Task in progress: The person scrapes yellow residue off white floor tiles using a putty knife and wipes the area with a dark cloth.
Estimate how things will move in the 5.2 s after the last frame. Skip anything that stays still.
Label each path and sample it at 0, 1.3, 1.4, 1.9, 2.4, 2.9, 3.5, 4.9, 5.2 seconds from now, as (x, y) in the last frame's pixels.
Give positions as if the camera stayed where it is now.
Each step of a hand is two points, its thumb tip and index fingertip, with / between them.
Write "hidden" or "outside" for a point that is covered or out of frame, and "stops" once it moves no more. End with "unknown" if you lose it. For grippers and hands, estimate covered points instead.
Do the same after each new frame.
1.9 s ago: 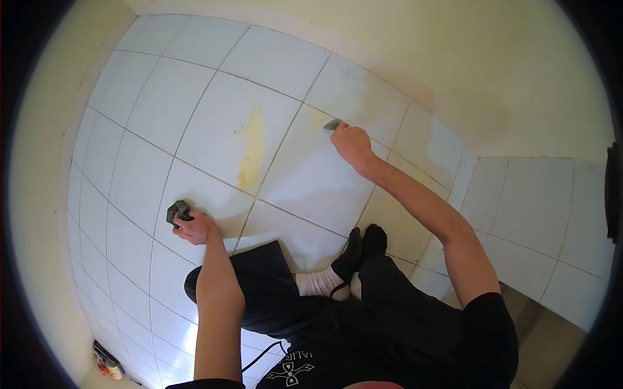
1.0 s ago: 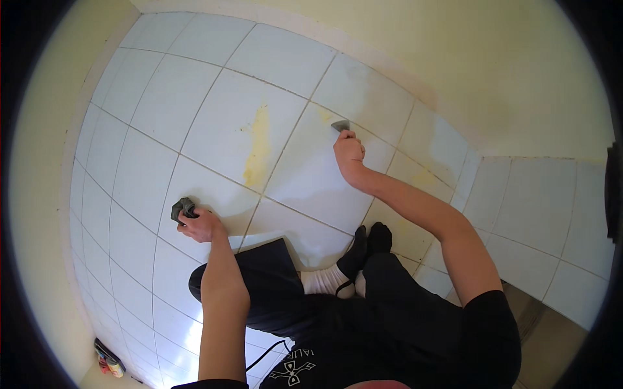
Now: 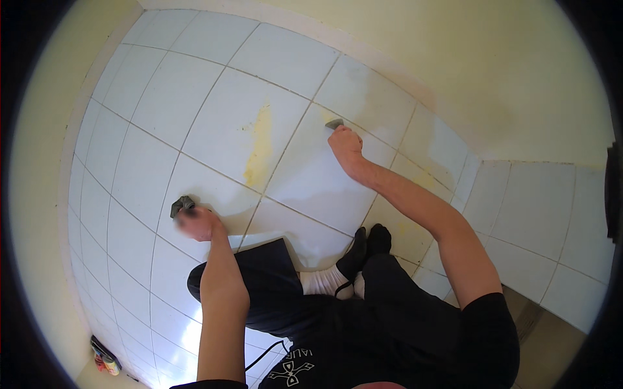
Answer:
metal putty knife: (336, 124) (342, 121) (335, 129) (335, 123) (329, 129) (323, 136) (325, 134) (334, 125) (373, 164)
right hand: (348, 143)/(346, 139) (356, 138)/(355, 134) (350, 146)/(349, 142) (349, 139)/(349, 136) (342, 148)/(344, 143) (335, 159)/(336, 156) (340, 159)/(339, 158) (341, 138)/(343, 138) (376, 177)/(377, 178)

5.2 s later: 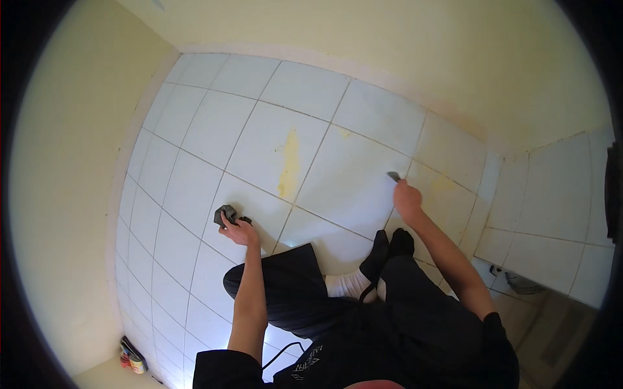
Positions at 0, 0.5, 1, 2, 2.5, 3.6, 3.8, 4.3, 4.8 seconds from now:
metal putty knife: (395, 177) (412, 222) (390, 219) (353, 142) (354, 157) (353, 149) (354, 150) (356, 152) (362, 156)
dark cloth: (228, 216) (379, 145) (325, 156) (238, 204) (238, 205) (237, 202) stops
left hand: (234, 221)/(219, 212) (383, 144)/(381, 138) (324, 160)/(318, 149) (247, 210)/(234, 204) (245, 210)/(233, 204) stops
right hand: (399, 188)/(401, 190) (412, 234)/(415, 232) (401, 234)/(404, 231) (361, 166)/(357, 144) (370, 176)/(360, 159) (364, 173)/(360, 153) (366, 173)/(361, 153) (368, 166)/(362, 153) (371, 164)/(367, 163)

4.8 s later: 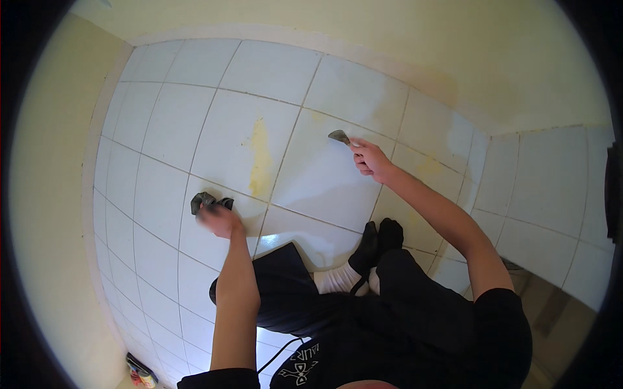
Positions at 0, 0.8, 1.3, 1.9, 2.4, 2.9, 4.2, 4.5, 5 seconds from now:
metal putty knife: (341, 137) (324, 135) (323, 129) (322, 132) (323, 134) (355, 130) (325, 127) stops
right hand: (352, 146)/(347, 144) (326, 137)/(329, 146) (324, 137)/(330, 149) (323, 138)/(327, 150) (325, 142)/(329, 152) (368, 140)/(373, 142) (340, 149)/(339, 138) stops

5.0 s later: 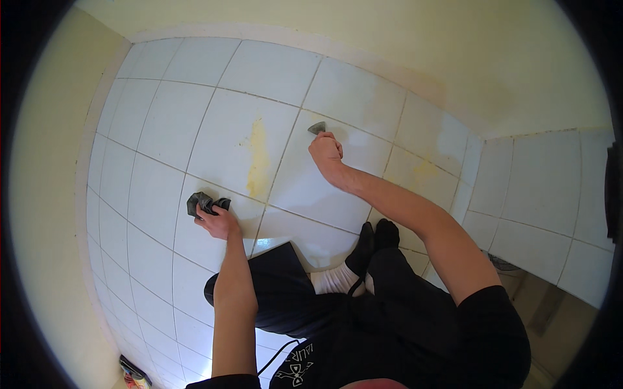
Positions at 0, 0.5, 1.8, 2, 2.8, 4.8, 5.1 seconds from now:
metal putty knife: (318, 129) (317, 134) (317, 128) (315, 121) (320, 114) (321, 132) (323, 129)
right hand: (334, 150)/(332, 145) (333, 156)/(331, 151) (332, 147)/(330, 140) (329, 143)/(327, 140) (336, 128)/(333, 125) (339, 149)/(337, 141) (343, 148)/(341, 141)

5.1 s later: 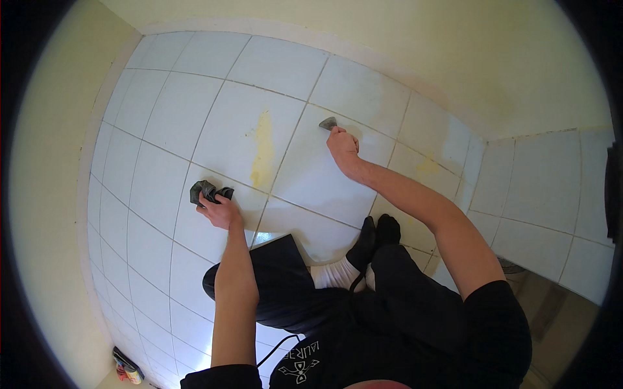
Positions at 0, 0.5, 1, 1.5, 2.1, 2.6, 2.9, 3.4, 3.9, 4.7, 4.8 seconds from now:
metal putty knife: (329, 124) (332, 127) (330, 127) (328, 123) (327, 118) (326, 123) (324, 123) (325, 114) (338, 146) (398, 176) (407, 171)
dark cloth: (206, 193) (207, 192) (207, 194) (205, 192) (206, 193) (206, 194) (208, 194) (208, 192) (214, 188) (380, 120) (406, 135)
left hand: (215, 197)/(201, 194) (215, 196)/(201, 192) (216, 199)/(201, 195) (214, 198)/(200, 195) (215, 198)/(200, 194) (216, 198)/(201, 195) (216, 198)/(202, 195) (218, 197)/(203, 193) (223, 189)/(208, 189) (385, 122)/(384, 113) (407, 139)/(406, 129)
right hand: (348, 144)/(346, 137) (349, 148)/(347, 141) (348, 148)/(347, 145) (344, 143)/(343, 140) (342, 140)/(340, 137) (340, 146)/(336, 148) (338, 149)/(334, 149) (340, 136)/(337, 131) (346, 161)/(348, 157) (400, 191)/(403, 195) (409, 184)/(412, 187)

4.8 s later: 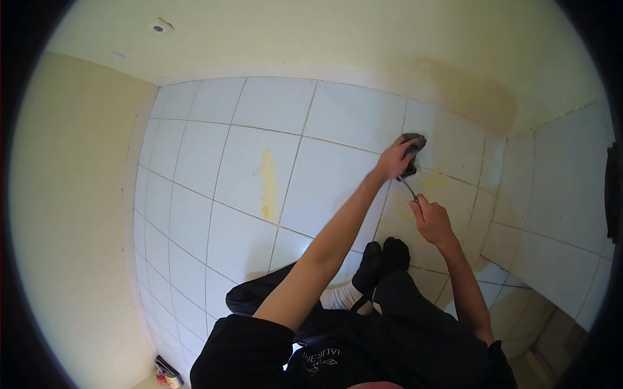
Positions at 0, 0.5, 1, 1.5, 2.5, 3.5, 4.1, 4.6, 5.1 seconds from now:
metal putty knife: (410, 190) (415, 206) (393, 192) (420, 200) (416, 205) (420, 198) (408, 201) (403, 201) (409, 198)
dark cloth: (412, 149) (292, 137) (381, 166) (341, 148) (343, 213) (361, 132) (380, 154) (385, 175) (365, 223)
left hand: (412, 154)/(412, 142) (298, 148)/(291, 132) (370, 177)/(382, 165) (334, 161)/(339, 148) (328, 224)/(343, 208) (356, 148)/(362, 131) (369, 169)/(380, 152) (375, 188)/(386, 173) (348, 231)/(367, 222)
right hand: (412, 204)/(418, 206) (418, 219)/(425, 222) (399, 207)/(407, 211) (424, 211)/(431, 214) (420, 214)/(429, 218) (422, 207)/(429, 211) (415, 211)/(422, 213) (414, 212)/(414, 206) (419, 207)/(421, 206)

